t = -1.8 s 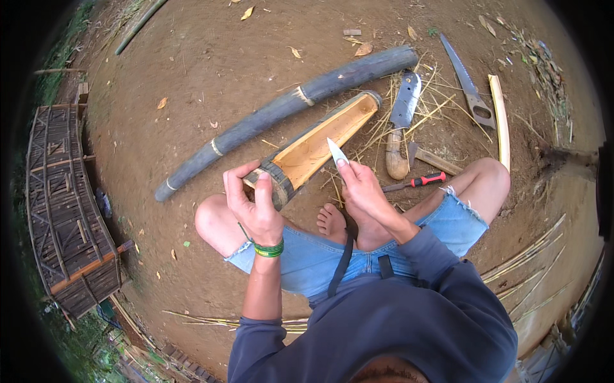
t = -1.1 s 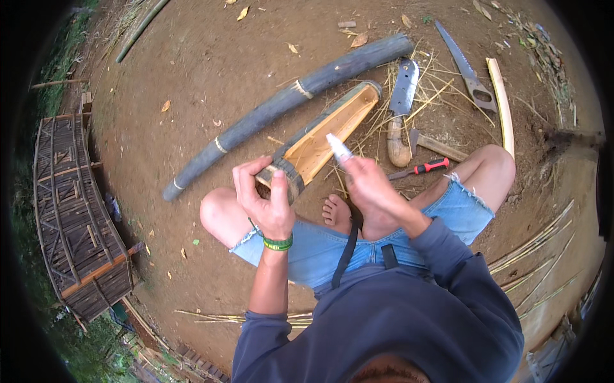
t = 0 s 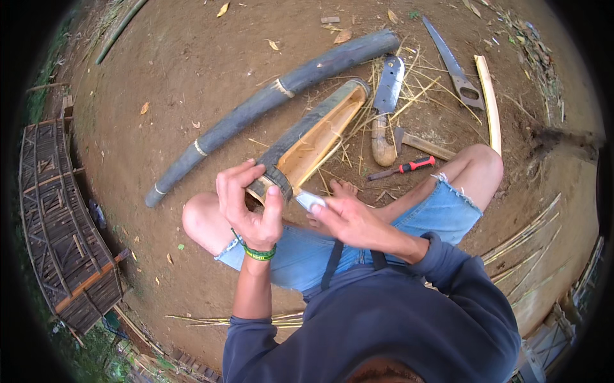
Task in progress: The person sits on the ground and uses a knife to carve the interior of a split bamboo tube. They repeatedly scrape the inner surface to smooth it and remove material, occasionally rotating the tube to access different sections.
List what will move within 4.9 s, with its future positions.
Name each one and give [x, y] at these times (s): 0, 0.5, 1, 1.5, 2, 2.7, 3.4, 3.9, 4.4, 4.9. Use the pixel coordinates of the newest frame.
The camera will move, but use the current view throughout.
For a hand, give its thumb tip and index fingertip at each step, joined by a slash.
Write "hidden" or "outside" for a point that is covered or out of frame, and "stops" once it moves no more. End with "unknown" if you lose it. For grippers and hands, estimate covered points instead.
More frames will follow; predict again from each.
small black-handled carving knife: [320, 207] [322, 215] [382, 115] [378, 132] [378, 113] [362, 129] [375, 116] [363, 160] [370, 118] [371, 125]
left hand: [277, 187]/[259, 170] [282, 198]/[264, 179] [292, 203]/[277, 182] [298, 203]/[285, 181] [294, 205]/[280, 182] [296, 207]/[283, 185] [293, 206]/[283, 185] [293, 202]/[280, 179] [292, 201]/[278, 180] [297, 201]/[283, 178]
right hand: [316, 205]/[313, 205] [319, 202]/[324, 210] [376, 109]/[383, 118] [371, 131]/[382, 140] [373, 107]/[384, 122] [355, 127]/[372, 140] [368, 111]/[380, 126] [356, 157]/[367, 166] [366, 113]/[378, 130] [365, 123]/[377, 137]

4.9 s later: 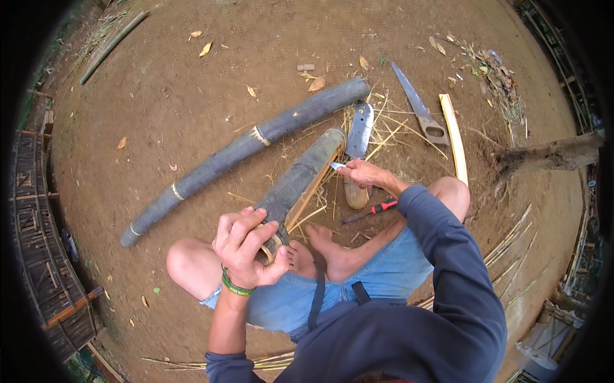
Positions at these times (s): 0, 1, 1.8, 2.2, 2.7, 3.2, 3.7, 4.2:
split hollow bamboo tube: [303, 181] [299, 187] [298, 188] [304, 190] [306, 169] [331, 153] [320, 160] [306, 141]
small black-handled carving knife: [342, 169] [336, 174] [319, 209] [301, 249] [354, 219] [360, 221] [335, 219] [343, 231]
left hand: [283, 246]/[270, 225] [280, 247]/[267, 227] [282, 250]/[269, 229] [280, 243]/[267, 224] [252, 204]/[237, 188] [283, 142]/[261, 133] [288, 176]/[258, 134] [272, 128]/[243, 98]
right hand: [337, 167]/[349, 180] [329, 172]/[340, 188] [310, 226]/[319, 234] [297, 250]/[305, 269] [352, 226]/[350, 224] [359, 228]/[358, 217] [329, 226]/[327, 227] [333, 240]/[328, 236]

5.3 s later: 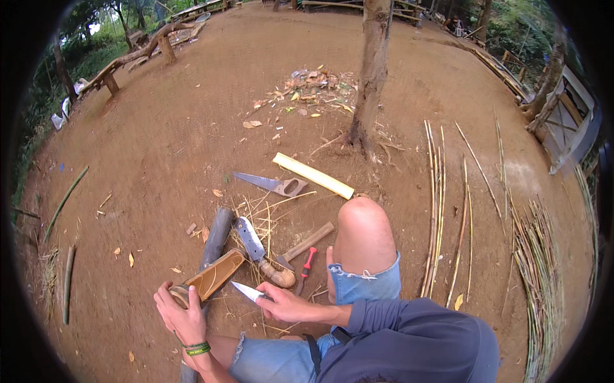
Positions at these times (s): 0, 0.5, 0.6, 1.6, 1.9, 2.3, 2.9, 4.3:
split hollow bamboo tube: [213, 276] [217, 287] [215, 296] [219, 303] [221, 308] [222, 303] [220, 312] [226, 305]
small black-handled carving knife: [258, 297] [250, 307] [254, 308] [245, 340] [241, 342] [257, 340] [243, 351] [256, 329]
left hand: [189, 290]/[170, 286] [201, 316]/[184, 314] [209, 327]/[190, 323] [223, 344]/[207, 339] [220, 348]/[208, 347] [217, 344]/[208, 341] [208, 354]/[203, 351] [224, 348]/[210, 346]
right hand: [257, 300]/[256, 297] [255, 312]/[254, 306] [258, 317]/[261, 316] [254, 347]/[254, 341] [251, 345]/[253, 340] [262, 344]/[266, 340] [259, 356]/[258, 351] [259, 327]/[264, 324]

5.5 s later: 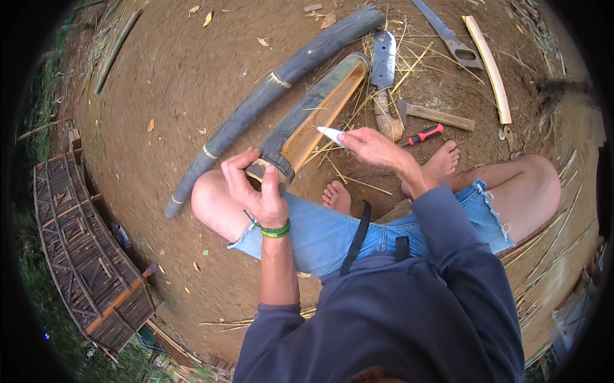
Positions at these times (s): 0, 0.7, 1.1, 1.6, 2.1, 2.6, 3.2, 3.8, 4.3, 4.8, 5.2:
split hollow bamboo tube: [314, 118] [312, 119] [309, 112] [313, 109] [317, 109] [312, 104] [302, 88] [301, 68] [294, 52] [300, 33] [296, 23]
small black-handled carving knife: [340, 137] [333, 172] [345, 135] [323, 150] [365, 89] [361, 92] [362, 83] [378, 70] [368, 71] [376, 65] [376, 74]
left hand: [273, 169]/[257, 155] [262, 167]/[251, 156] [238, 160]/[241, 150] [252, 152]/[240, 148] [279, 156]/[257, 145] [273, 154]/[252, 143] [261, 128]/[240, 120] [238, 81]/[224, 84] [211, 49]/[208, 54] [245, 20]/[227, 24] [260, 30]/[238, 22]
right hand: [339, 137]/[348, 151] [332, 174]/[341, 183] [346, 133]/[340, 144] [331, 157]/[328, 145] [373, 93]/[371, 92] [369, 99]/[370, 98] [367, 90]/[372, 89] [383, 77]/[386, 77] [371, 78]/[374, 78] [377, 65]/[384, 69] [375, 72]/[384, 79]

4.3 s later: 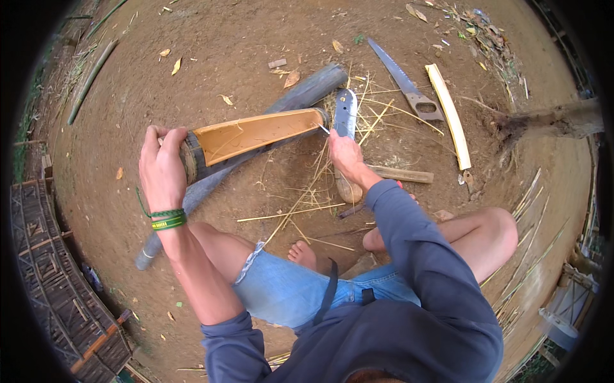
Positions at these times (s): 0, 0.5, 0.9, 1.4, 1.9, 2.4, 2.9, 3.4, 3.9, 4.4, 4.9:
split hollow bamboo tube: [255, 135] [261, 128] [256, 125] [254, 119] [276, 139] [273, 162] [264, 178] [244, 230] [280, 227] [308, 166] [309, 155]
small black-handled carving knife: [328, 133] [336, 126] [336, 134] [334, 143] [340, 137] [327, 143] [292, 186] [315, 153] [329, 132] [396, 110] [418, 119]
left hand: [175, 134]/[173, 134] [206, 113]/[189, 113] [221, 133]/[200, 120] [236, 149]/[209, 131] [229, 139]/[208, 130] [221, 194]/[195, 157] [213, 217]/[197, 206] [197, 203]/[165, 157] [289, 195]/[259, 103] [257, 208]/[268, 212] [217, 197]/[220, 208]
right hand: [331, 140]/[333, 140] [337, 126]/[344, 128] [335, 133]/[344, 138] [333, 144]/[341, 151] [341, 138]/[347, 140] [329, 148]/[333, 143] [294, 186]/[298, 190] [292, 190]/[300, 170] [296, 173]/[308, 140] [361, 117]/[379, 120] [405, 110]/[396, 115]

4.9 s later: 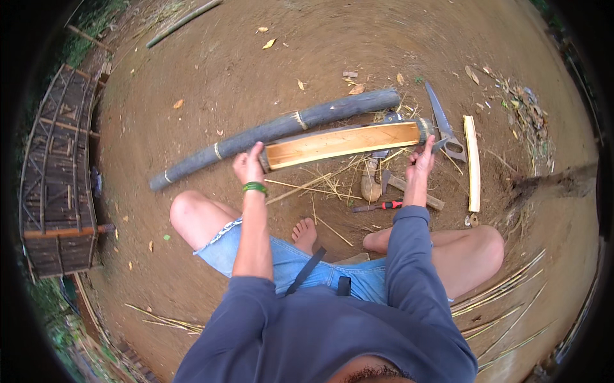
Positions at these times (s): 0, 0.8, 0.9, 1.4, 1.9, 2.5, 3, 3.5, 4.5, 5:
split hollow bamboo tube: [343, 143] [296, 130] [305, 115] [334, 109] [303, 125] [320, 143] [317, 141] [307, 135] [297, 136] [298, 132]
small black-handled carving knife: [437, 146] [280, 132] [308, 110] [368, 88] [306, 122] [317, 196] [349, 171] [348, 169] [354, 175] [344, 165]
left hand: [255, 149]/[253, 160] [178, 138]/[207, 114] [151, 164]/[167, 141] [232, 212]/[242, 211] [253, 109]/[249, 84] [286, 165]/[274, 146] [278, 170]/[271, 146] [265, 166]/[256, 146] [257, 158]/[245, 146] [258, 162]/[247, 145]
right hand: [429, 134]/[421, 139] [269, 158]/[285, 110] [285, 142]/[307, 104] [326, 114]/[352, 89] [279, 154]/[304, 118] [324, 205]/[329, 204] [352, 170]/[352, 178] [350, 162]/[352, 176] [355, 169]/[352, 184] [346, 160]/[347, 177]

